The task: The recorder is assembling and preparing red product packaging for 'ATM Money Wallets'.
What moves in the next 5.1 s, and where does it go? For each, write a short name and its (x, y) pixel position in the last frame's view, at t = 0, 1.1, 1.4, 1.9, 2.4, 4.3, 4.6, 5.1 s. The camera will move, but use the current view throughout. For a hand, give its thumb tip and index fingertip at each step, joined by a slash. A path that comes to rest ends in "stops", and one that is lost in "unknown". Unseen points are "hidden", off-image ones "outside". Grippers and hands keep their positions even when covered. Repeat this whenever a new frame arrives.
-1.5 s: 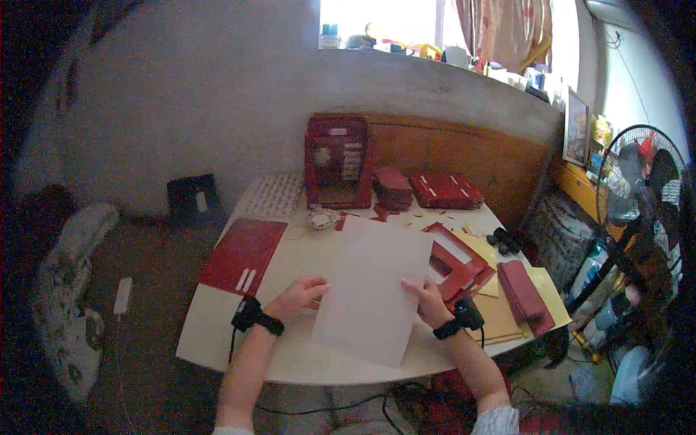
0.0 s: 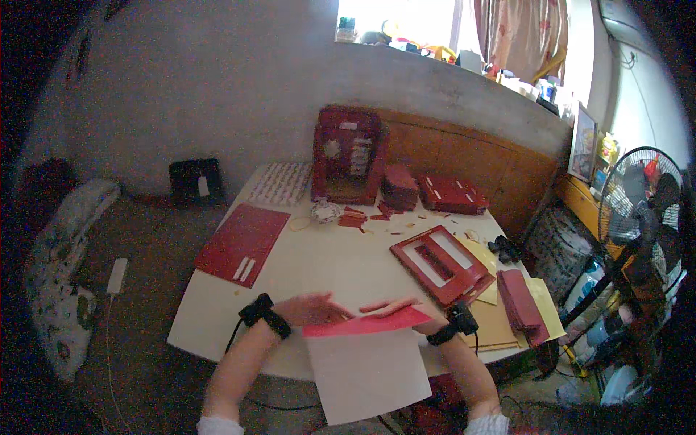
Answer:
red cardboard sheet with white back: (368, 353) (362, 364) (369, 355) (378, 338) (383, 332) (357, 331) (357, 341) (362, 338)
left hand: (328, 302)/(347, 315) (362, 319)/(355, 334) (355, 319)/(349, 333) (342, 312)/(338, 320) (335, 304)/(336, 321) (347, 327)/(350, 331) (360, 317)/(361, 325) (359, 321)/(359, 334)
right hand: (390, 312)/(375, 314) (365, 311)/(362, 315) (378, 299)/(377, 304) (391, 288)/(389, 292) (406, 272)/(401, 279) (396, 287)/(382, 290) (377, 304)/(370, 307) (385, 300)/(379, 302)

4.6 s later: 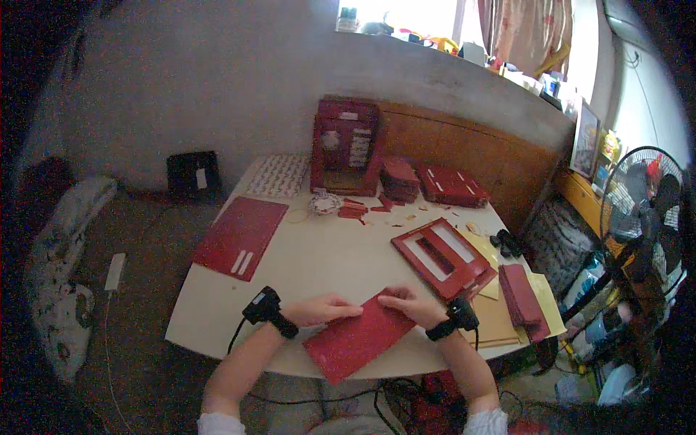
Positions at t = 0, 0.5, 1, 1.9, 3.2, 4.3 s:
red cardboard sheet with white back: (360, 335) (365, 331) (381, 318) (394, 308) (390, 293) (375, 267)
left hand: (363, 311)/(364, 319) (362, 315)/(361, 327) (357, 309)/(358, 317) (355, 301)/(353, 321) (356, 294)/(358, 282) (353, 281)/(344, 251)
right hand: (380, 298)/(373, 301) (389, 294)/(383, 295) (403, 279)/(401, 281) (420, 271)/(418, 274) (431, 258)/(411, 262) (415, 288)/(400, 252)

